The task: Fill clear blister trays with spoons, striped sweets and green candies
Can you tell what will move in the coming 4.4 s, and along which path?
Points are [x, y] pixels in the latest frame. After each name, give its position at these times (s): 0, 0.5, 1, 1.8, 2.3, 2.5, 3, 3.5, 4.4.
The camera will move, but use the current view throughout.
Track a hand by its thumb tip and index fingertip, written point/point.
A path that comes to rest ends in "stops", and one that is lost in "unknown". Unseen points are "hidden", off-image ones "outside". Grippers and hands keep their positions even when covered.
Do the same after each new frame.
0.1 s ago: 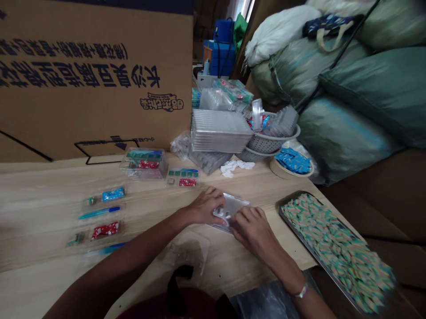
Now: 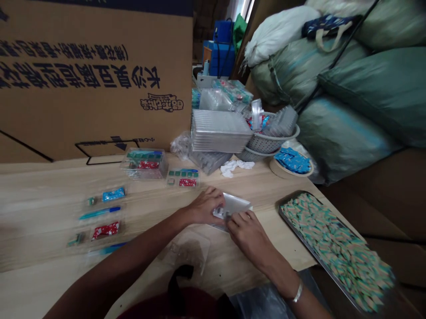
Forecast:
clear blister tray: [224, 214] [216, 223] [179, 227] [160, 236] [154, 240] [151, 233] [174, 212] [185, 217] [185, 217]
clear blister tray: hidden hidden [166, 216] [139, 221] [126, 226] [124, 224] [128, 219] [130, 221] [133, 233]
left hand: [225, 228]/[224, 210] [204, 237]/[213, 237] [156, 200]/[179, 187] [125, 220]/[153, 200] [122, 227]/[143, 205] [136, 230]/[144, 205] [126, 214]/[115, 209] [164, 244]/[161, 215] [181, 254]/[174, 218]
right hand: [233, 225]/[230, 230] [226, 238]/[227, 245] [159, 252]/[161, 255] [146, 245]/[147, 241] [139, 260]/[128, 250] [143, 255]/[127, 239] [174, 213]/[161, 210] [204, 217]/[208, 205] [217, 218]/[214, 207]

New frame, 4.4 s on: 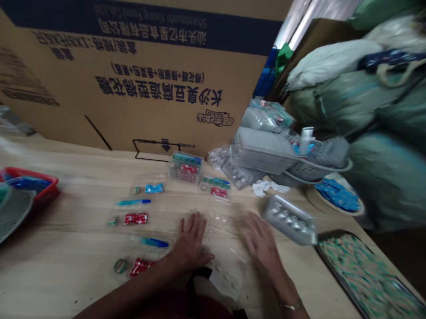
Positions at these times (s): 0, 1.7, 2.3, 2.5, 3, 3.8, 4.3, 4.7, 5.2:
white basket of green candies: [8, 211] outside outside outside outside [107, 218] [111, 215] stops
left hand: [213, 258]/[208, 221] outside outside outside outside [86, 248]/[86, 258] [108, 234]/[117, 210] [116, 201]/[117, 185] [106, 187]/[107, 178]
right hand: [254, 233]/[250, 221] [223, 247]/[222, 234] [217, 246]/[216, 238] [218, 247]/[216, 239] [213, 248]/[211, 240] [204, 248]/[201, 240] [201, 252]/[198, 243] [200, 253]/[198, 243] [214, 248]/[211, 241]

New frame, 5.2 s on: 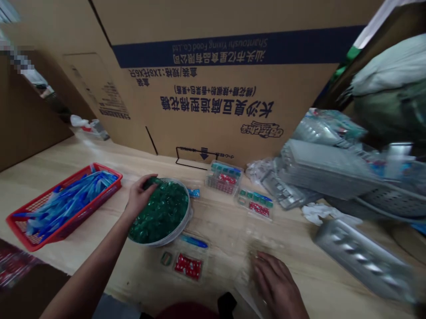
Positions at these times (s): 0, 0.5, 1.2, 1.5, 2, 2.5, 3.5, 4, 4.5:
handful of green candies: [150, 183] [241, 260] [254, 268] [248, 286] [246, 278] [245, 259] [243, 269] [238, 267] [241, 276]
green wrapped candy: hidden hidden hidden [271, 282] [270, 268] [289, 245] stops
left hand: [160, 186]/[160, 178] [257, 274]/[254, 266] [276, 293]/[264, 281] [274, 283]/[262, 280] [271, 268]/[266, 271] [264, 247]/[262, 251] [260, 257]/[253, 260] [254, 259]/[245, 254] [259, 265]/[252, 269]
right hand: [258, 270]/[253, 262] [254, 263]/[250, 263] [271, 282]/[267, 287] [269, 277]/[267, 279] [277, 273]/[270, 264] [293, 251]/[283, 243] [261, 263]/[258, 262] [255, 267]/[252, 267] [259, 270]/[258, 270]

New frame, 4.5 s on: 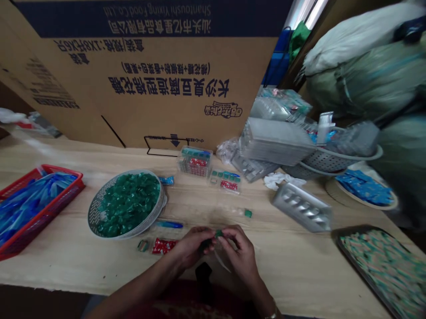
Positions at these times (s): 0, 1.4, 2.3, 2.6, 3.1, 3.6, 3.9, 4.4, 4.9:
handful of green candies: [206, 245] [207, 247] [206, 248] [205, 250] [211, 243] [214, 225] [213, 224] [224, 229] [222, 235]
green wrapped candy: [219, 234] [222, 235] [221, 240] [222, 238] [239, 224] [241, 210] [242, 213] [239, 218] [237, 227]
left hand: [219, 232]/[216, 237] [223, 239]/[219, 239] [223, 241]/[219, 240] [222, 239]/[219, 241] [226, 231]/[227, 230] [224, 216]/[223, 217] [223, 215]/[222, 217] [239, 218]/[236, 222] [236, 227]/[233, 228]
right hand: [221, 236]/[221, 237] [224, 239]/[223, 238] [221, 243]/[219, 238] [221, 242]/[219, 238] [238, 225]/[232, 220] [240, 213]/[235, 209] [241, 214]/[237, 209] [240, 223]/[237, 215] [237, 231]/[234, 226]

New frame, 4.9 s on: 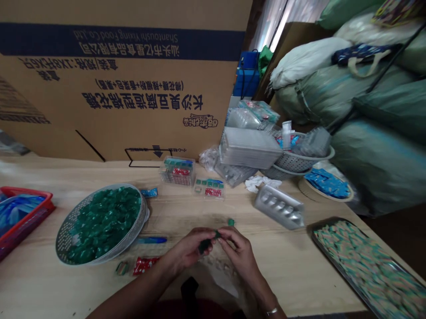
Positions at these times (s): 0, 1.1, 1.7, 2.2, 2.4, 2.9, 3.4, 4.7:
handful of green candies: [204, 245] [205, 236] [206, 229] [205, 235] [205, 237] [201, 232] stops
green wrapped candy: [218, 235] [230, 216] stops
green wrapped candy: hidden [212, 225] [220, 231] [219, 240] [219, 242] [217, 234] [215, 231] [221, 216]
left hand: [217, 235]/[215, 236] [211, 232]/[217, 225] [221, 233]/[214, 231] [220, 240]/[214, 239] [220, 244]/[214, 242] [216, 237]/[210, 237] [215, 232]/[211, 229] [201, 215]/[208, 213]
right hand: [220, 239]/[216, 234] [224, 226]/[220, 220] [223, 232]/[219, 224] [221, 239]/[219, 239] [222, 240]/[223, 243] [219, 231]/[221, 235] [218, 236]/[215, 233] [214, 229]/[208, 226]

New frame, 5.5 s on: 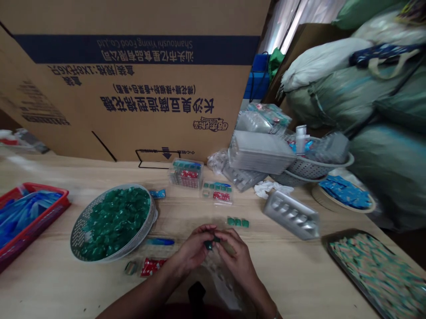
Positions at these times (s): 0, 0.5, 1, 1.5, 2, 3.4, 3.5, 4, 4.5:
handful of green candies: [208, 245] [210, 237] [209, 225] hidden hidden hidden [203, 235] [206, 232] [211, 234]
green wrapped candy: [216, 238] [223, 220] stops
green wrapped candy: hidden hidden [213, 231] [215, 236] [215, 234] [217, 219] stops
left hand: [217, 239]/[215, 227] [219, 225]/[217, 222] [203, 207]/[213, 212] [214, 233]/[210, 225] [214, 231]/[210, 224] [212, 226]/[209, 224] [209, 222]/[208, 222] [203, 219]/[211, 217] [214, 239]/[210, 236]
right hand: [218, 243]/[213, 237] [224, 218]/[220, 223] [215, 233]/[213, 231] [218, 238]/[216, 235] [217, 236]/[215, 235] [219, 219]/[216, 220] [219, 219]/[216, 219] [210, 237]/[205, 231] [211, 238]/[211, 235]

